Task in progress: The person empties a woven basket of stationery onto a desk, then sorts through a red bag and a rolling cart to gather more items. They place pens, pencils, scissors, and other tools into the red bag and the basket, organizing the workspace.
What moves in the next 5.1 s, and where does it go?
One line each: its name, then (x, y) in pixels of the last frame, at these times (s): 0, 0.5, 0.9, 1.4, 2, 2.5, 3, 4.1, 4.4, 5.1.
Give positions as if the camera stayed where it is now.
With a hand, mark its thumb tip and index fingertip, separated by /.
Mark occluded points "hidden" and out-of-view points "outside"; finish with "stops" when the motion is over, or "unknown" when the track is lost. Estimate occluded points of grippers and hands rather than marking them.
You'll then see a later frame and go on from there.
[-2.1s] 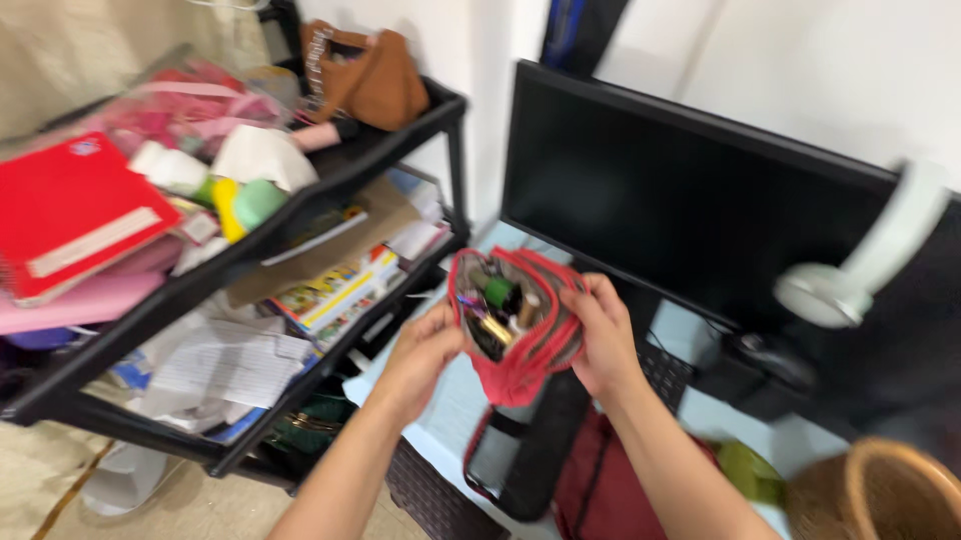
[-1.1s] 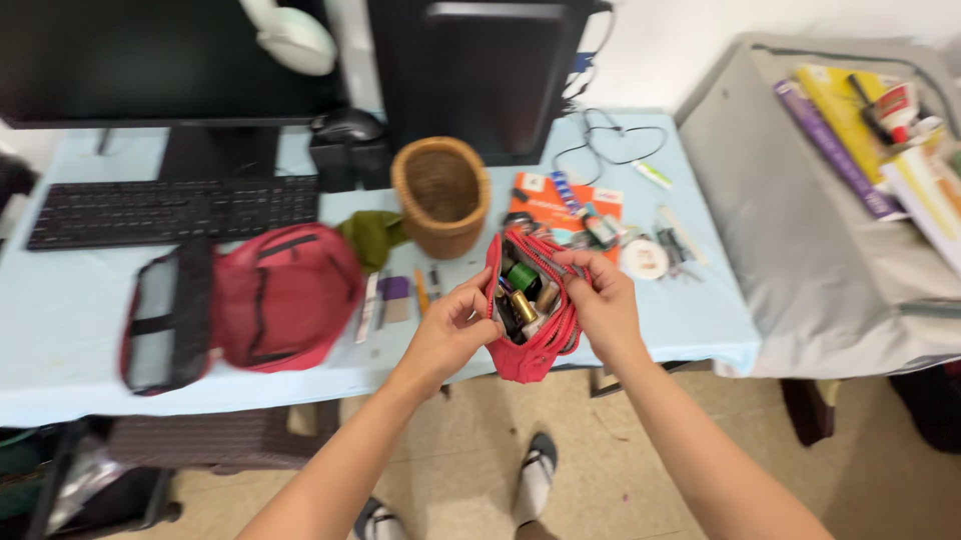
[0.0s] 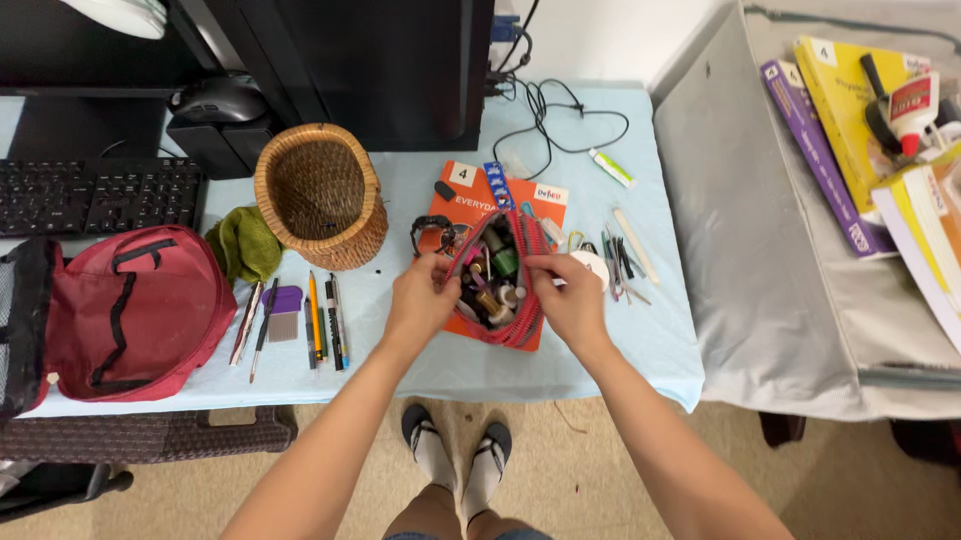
small red zippered pouch: (494, 280) (503, 284) (510, 279) (514, 279) (512, 279) (506, 280) (506, 277) (517, 275) (515, 277) (503, 273)
metal manicure tools: (613, 258) (613, 258) (613, 258) (613, 258) (613, 254) (510, 262) hidden hidden hidden hidden
slim black tool: (625, 260) (625, 260) (625, 260) (625, 260) (625, 260) (625, 260) (625, 260) (625, 260) (614, 256) (591, 248)
left hand: (455, 279)/(449, 269) (471, 277)/(469, 251) (454, 253)/(453, 238) (469, 258)/(469, 244) (470, 269)/(477, 250) (465, 272)/(471, 243) (546, 291)/(520, 264) (515, 274)/(501, 265) (512, 277)/(500, 269) (497, 267)/(489, 263)
right hand: (540, 276)/(532, 264) (586, 278)/(582, 267) (630, 251)/(648, 243) (608, 250)/(621, 252) (612, 234)/(619, 245) (535, 223)/(538, 247) (540, 260)/(543, 261) (618, 258)/(616, 253) (593, 260)/(601, 260) (597, 252)/(591, 258)

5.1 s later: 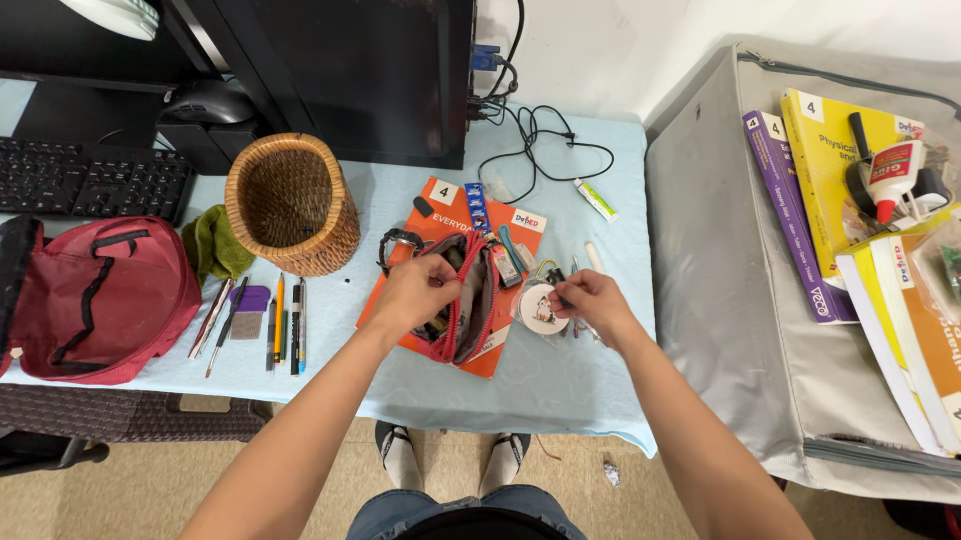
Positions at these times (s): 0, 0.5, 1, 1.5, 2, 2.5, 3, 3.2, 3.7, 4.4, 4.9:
slim black tool: (557, 279) (500, 280) hidden hidden hidden hidden hidden hidden hidden hidden hidden
small yellow-handled scissors: (544, 270) (544, 270) (544, 270) (544, 270) (528, 277) (507, 286) hidden hidden hidden hidden hidden
left hand: (455, 290)/(449, 285) (445, 287)/(438, 277) (447, 282)/(439, 278) (470, 286)/(469, 276) (500, 329)/(485, 304) (470, 307)/(462, 293) (473, 333)/(459, 287) (484, 347)/(461, 282) (498, 338)/(475, 271) (478, 328)/(480, 300) (469, 323)/(470, 298)
right hand: (563, 283)/(559, 288) (508, 288)/(498, 289) (498, 303)/(518, 285) (569, 273)/(560, 267) (545, 264)/(556, 268) (515, 277)/(517, 280) (556, 280)/(563, 281) (548, 283)/(560, 282) (510, 279)/(513, 285) (556, 297)/(569, 289) (557, 305)/(569, 289)

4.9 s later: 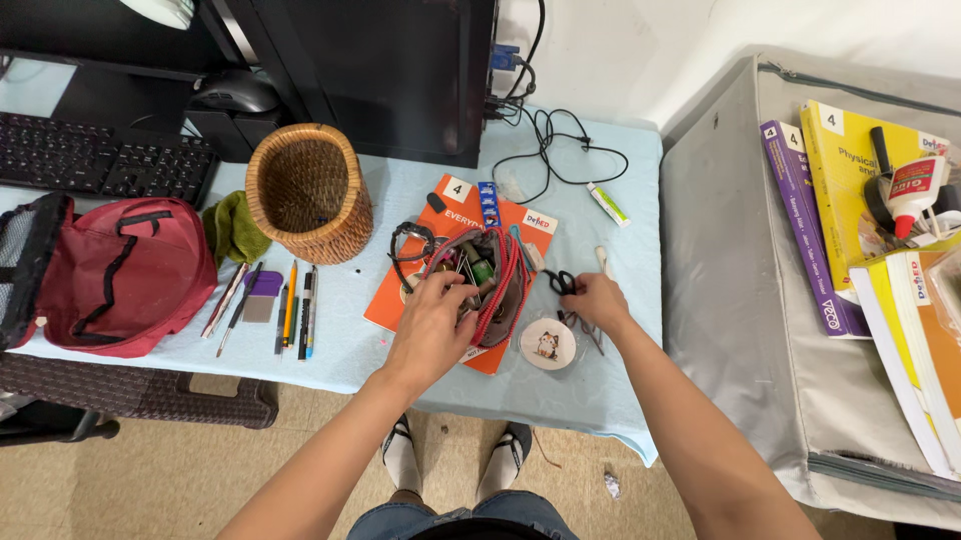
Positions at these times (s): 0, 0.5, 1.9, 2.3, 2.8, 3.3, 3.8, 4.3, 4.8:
small red zippered pouch: (480, 285) (472, 293) (468, 290) (458, 293) (470, 293) (465, 291) (457, 289) stops
black wristwatch: (411, 243) (411, 243) (411, 243) (415, 270) (419, 301) (277, 110) (327, 203) (318, 208) (318, 208)
black-handled scissors: (563, 285) (533, 213) (340, 207) hidden hidden hidden hidden hidden hidden
left hand: (471, 317)/(473, 292) (472, 232)/(467, 192) (314, 216)/(342, 173) (410, 260)/(427, 221) (412, 264)/(429, 238) (288, 132)/(269, 76) (308, 205)/(317, 195) (235, 157)/(244, 149) (226, 148)/(228, 125)
right hand: (560, 305)/(573, 291) (525, 228)/(531, 211) (487, 243)/(490, 237) (489, 254)/(490, 248) (493, 267)/(496, 259) (476, 225)/(478, 218) (425, 217)/(428, 193) (433, 199)/(444, 197) (317, 142)/(329, 120)

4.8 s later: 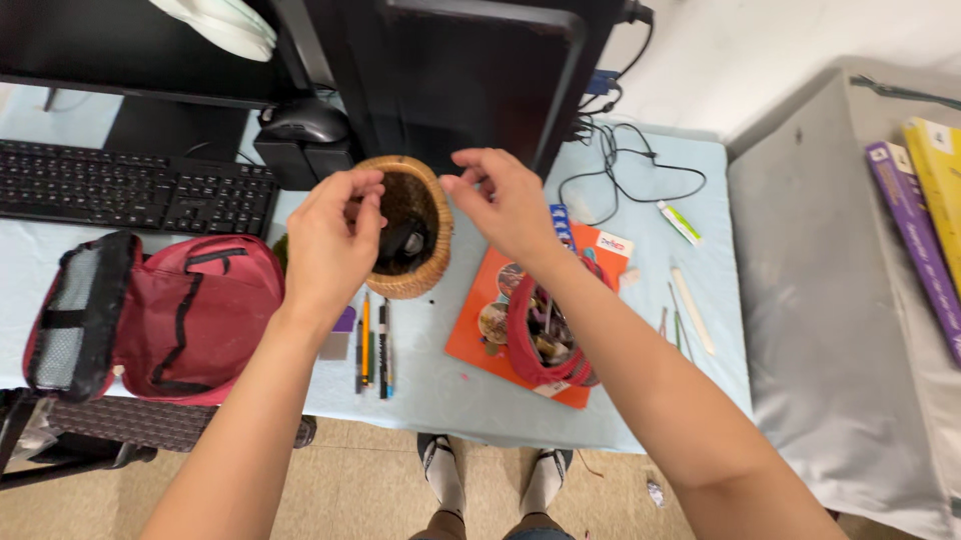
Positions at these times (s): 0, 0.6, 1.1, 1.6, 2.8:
bunch of pens and yellow pencil: (372, 345) (372, 345) (391, 329) (404, 315) (366, 187)
left hand: (371, 198)/(374, 175) (410, 346)/(360, 329) (409, 349)/(360, 332) (401, 340)/(382, 331) (399, 215)/(408, 193)
right hand: (450, 188)/(459, 163) (519, 277)/(511, 265) (515, 318)/(513, 305) (514, 324)/(512, 310) (523, 305)/(519, 291)

